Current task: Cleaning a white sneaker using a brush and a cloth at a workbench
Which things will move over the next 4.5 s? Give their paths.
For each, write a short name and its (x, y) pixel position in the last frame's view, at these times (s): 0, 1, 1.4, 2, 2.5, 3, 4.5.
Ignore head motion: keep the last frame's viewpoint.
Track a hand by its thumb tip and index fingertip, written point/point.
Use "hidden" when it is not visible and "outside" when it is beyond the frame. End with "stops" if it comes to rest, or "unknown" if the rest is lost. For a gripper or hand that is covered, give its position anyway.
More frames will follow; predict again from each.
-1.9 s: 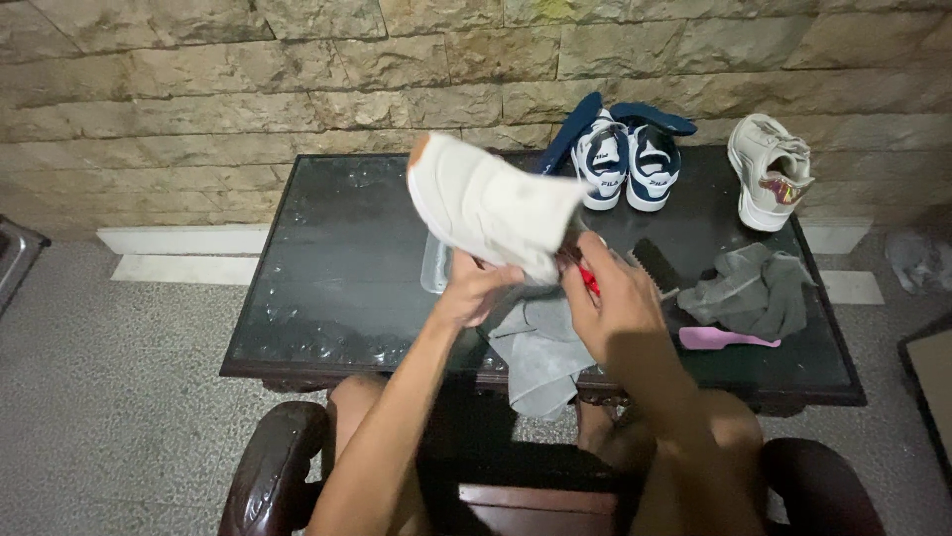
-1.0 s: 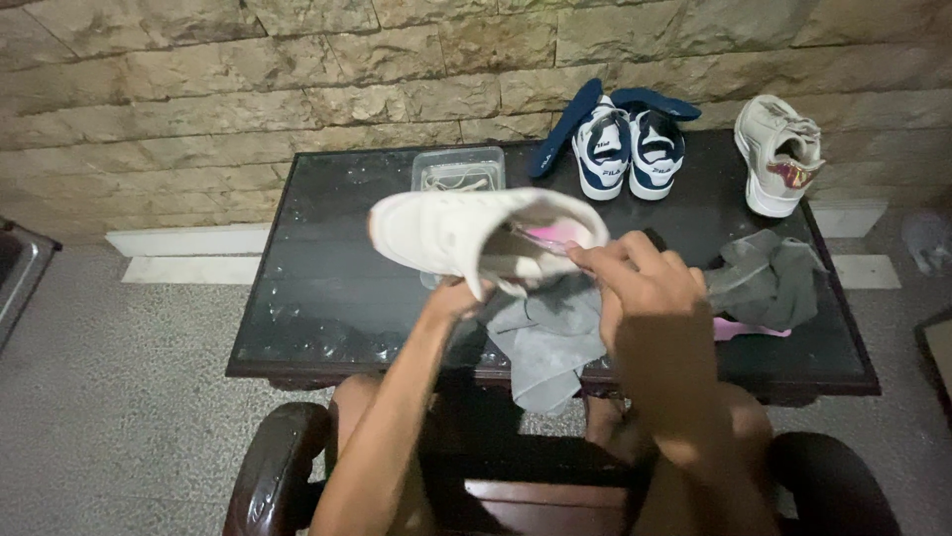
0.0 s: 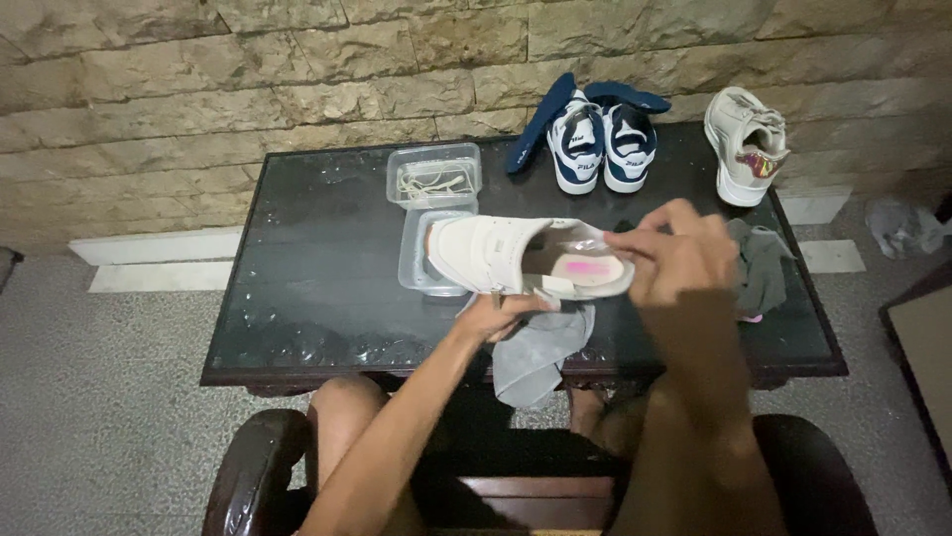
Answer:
unlaced white sneaker: (524, 256) (484, 236) (508, 262) (520, 312) (497, 290) (467, 272) (483, 276)
red-handled toothbrush: (602, 241) (686, 144) (649, 178) (580, 196) (577, 223) (520, 239) (507, 277)
left hand: (554, 307)/(560, 283) (510, 274)/(497, 268) (553, 272)/(537, 218) (489, 246)/(531, 237) (424, 231)/(477, 187) (389, 226)/(436, 176) (415, 229)/(447, 200)
right hand: (636, 257)/(607, 238) (700, 186)/(668, 192) (601, 221)/(620, 227) (559, 244)/(581, 240) (547, 279)/(581, 277) (558, 275)/(540, 271) (527, 309)/(520, 305)

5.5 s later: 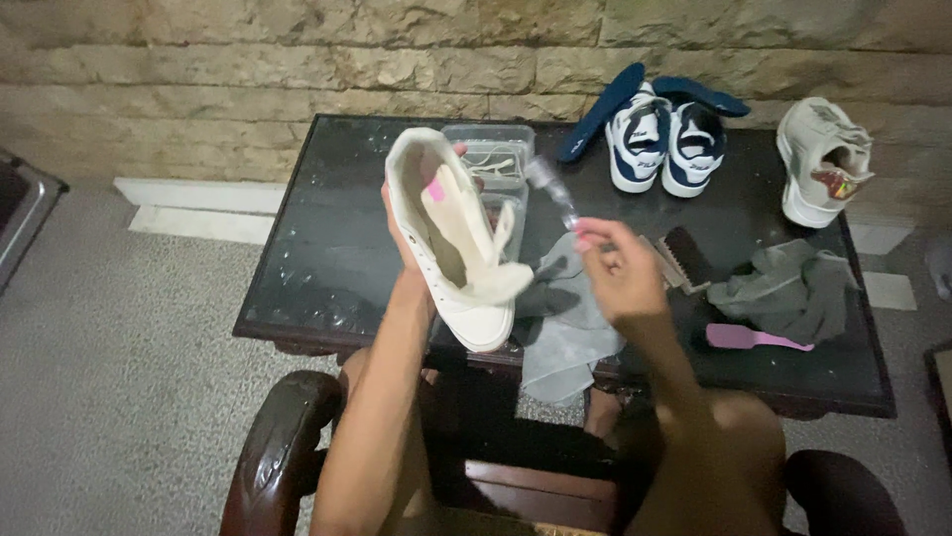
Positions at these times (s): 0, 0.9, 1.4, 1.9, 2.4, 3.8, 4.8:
unlaced white sneaker: (449, 238) (400, 245) (399, 242) (404, 242) (468, 247) (529, 274) (532, 270)
red-handled toothbrush: (568, 213) (526, 247) (551, 263) (568, 259) (622, 215) (552, 256) (553, 246)
left hand: (384, 175)/(455, 145) (339, 216)/(414, 128) (344, 207)/(404, 128) (348, 222)/(407, 128) (400, 174)/(445, 138) (470, 222)/(506, 196) (483, 218)/(515, 196)
right hand: (585, 251)/(580, 225) (539, 252)/(532, 246) (576, 272)/(563, 267) (593, 267)/(583, 257) (645, 244)/(636, 221) (567, 291)/(557, 285) (571, 275)/(562, 268)

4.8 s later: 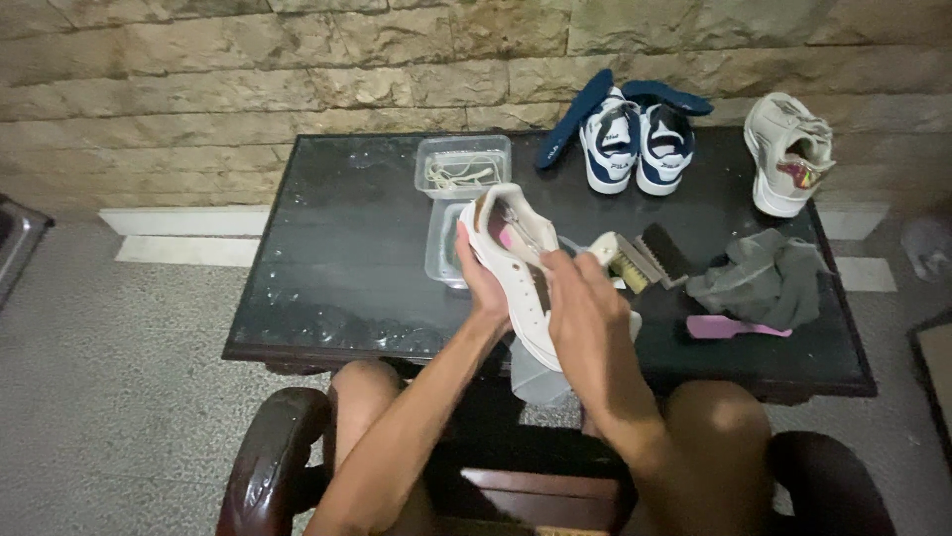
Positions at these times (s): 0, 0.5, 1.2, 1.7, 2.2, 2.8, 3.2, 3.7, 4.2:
unlaced white sneaker: (518, 272) (523, 267) (524, 263) (532, 275) (519, 268) (519, 282) (526, 289) (523, 289) (534, 300)
red-handled toothbrush: (533, 247) (541, 247) (534, 257) (558, 251) (545, 278) (531, 249) (540, 251) (550, 259) (574, 209)
left hand: (466, 223)/(497, 201) (464, 210)/(497, 193) (482, 213)/(519, 199) (482, 191)/(536, 195) (470, 210)/(506, 194) (473, 219)/(515, 206) (489, 221)/(530, 218) (470, 217)/(511, 209) (488, 214)/(534, 205)
right hand: (551, 274)/(542, 267) (559, 274)/(545, 260) (546, 288)/(542, 286) (563, 265)/(556, 256) (555, 298)/(548, 297) (537, 280)/(527, 273) (549, 275)/(542, 271) (560, 279)/(553, 250) (552, 281)/(587, 286)

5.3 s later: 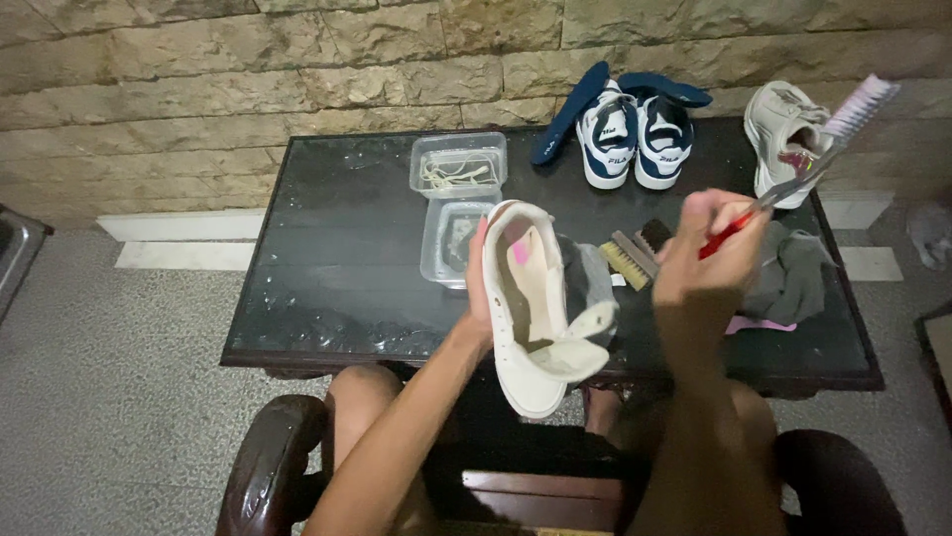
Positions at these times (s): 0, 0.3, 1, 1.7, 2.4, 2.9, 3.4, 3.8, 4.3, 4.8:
unlaced white sneaker: (530, 307) (530, 303) (396, 266) (395, 259) (433, 257) (450, 250) (473, 273) (489, 276) (502, 282) (510, 287)
red-handled toothbrush: (785, 185) (749, 178) (494, 263) (520, 261) (560, 280) (581, 223) (578, 262) (580, 225) (571, 220) (576, 216)
left hand: (482, 217)/(528, 213) (478, 216)/(530, 214) (325, 189)/(413, 163) (304, 192)/(392, 144) (362, 216)/(402, 163) (386, 180)/(442, 168) (439, 178)/(490, 189) (446, 184)/(495, 188) (453, 192)/(504, 185) (461, 189)/(507, 182)
right hand: (697, 196)/(708, 214) (663, 200)/(692, 222) (497, 267)/(504, 266) (518, 261)/(528, 265) (558, 274)/(564, 275) (612, 236)/(601, 241) (575, 264)/(570, 269) (611, 239)/(606, 239) (592, 243)/(590, 241) (596, 238)/(591, 234)

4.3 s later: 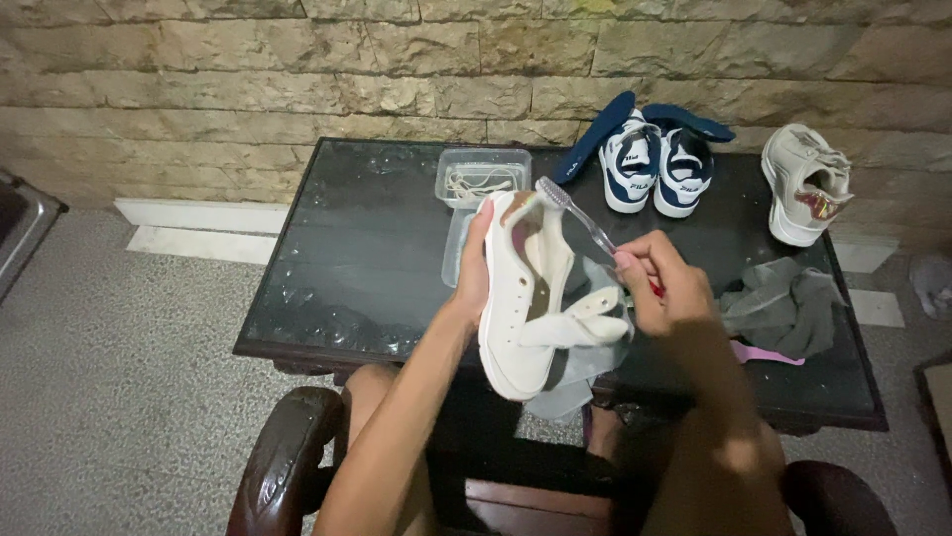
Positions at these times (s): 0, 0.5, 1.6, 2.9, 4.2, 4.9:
unlaced white sneaker: (525, 293) (533, 298) (535, 321) (540, 328) (522, 331) (531, 330)
red-handled toothbrush: (601, 238) (605, 235) (619, 248) (630, 252) (675, 243) (648, 251)
left hand: (487, 201)/(534, 199) (495, 200)/(538, 197) (527, 218)/(570, 222) (554, 238)/(568, 271) (543, 238)/(576, 259) (549, 244)/(578, 261)
right hand: (620, 262)/(618, 260) (624, 257)/(618, 254) (650, 251)/(651, 246) (683, 259)/(655, 244) (716, 239)/(706, 244) (685, 248)/(676, 255)

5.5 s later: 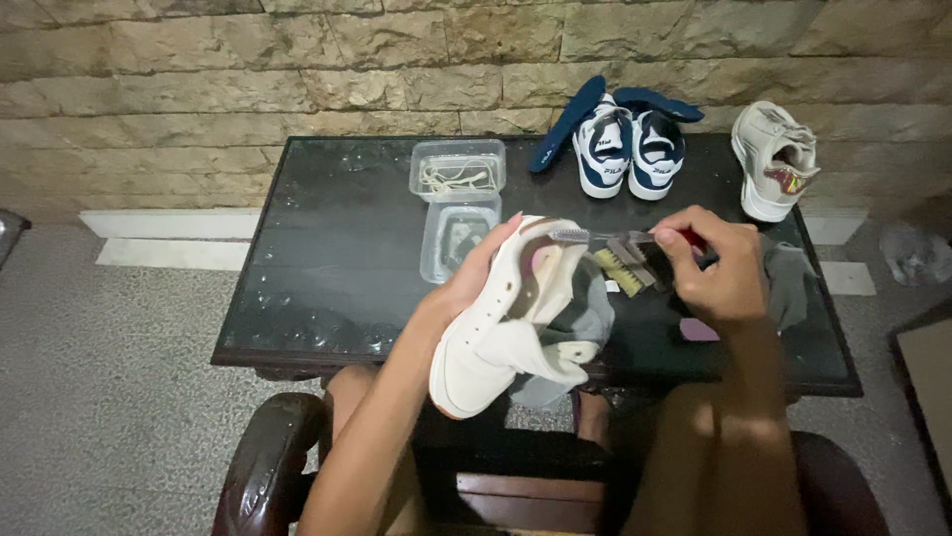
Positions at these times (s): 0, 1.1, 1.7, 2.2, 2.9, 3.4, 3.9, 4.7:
unlaced white sneaker: (509, 317) (510, 321) (509, 318) (510, 313) (504, 304) (506, 275) (502, 275) (515, 289)
red-handled toothbrush: (625, 237) (607, 236) (604, 239) (576, 251) (568, 245) (566, 254) (568, 277) (570, 267)
left hand: (522, 218)/(547, 234) (523, 239)/(550, 251) (520, 230)/(550, 247) (512, 222)/(546, 230) (496, 208)/(527, 203) (462, 193)/(491, 174) (445, 198)/(496, 182) (464, 206)/(520, 200)
right hand: (661, 225)/(656, 234) (642, 223)/(641, 231) (634, 229)/(636, 237) (604, 248)/(600, 259) (593, 255)/(592, 263) (593, 263)/(589, 275) (598, 291)/(599, 306) (588, 277)/(595, 277)

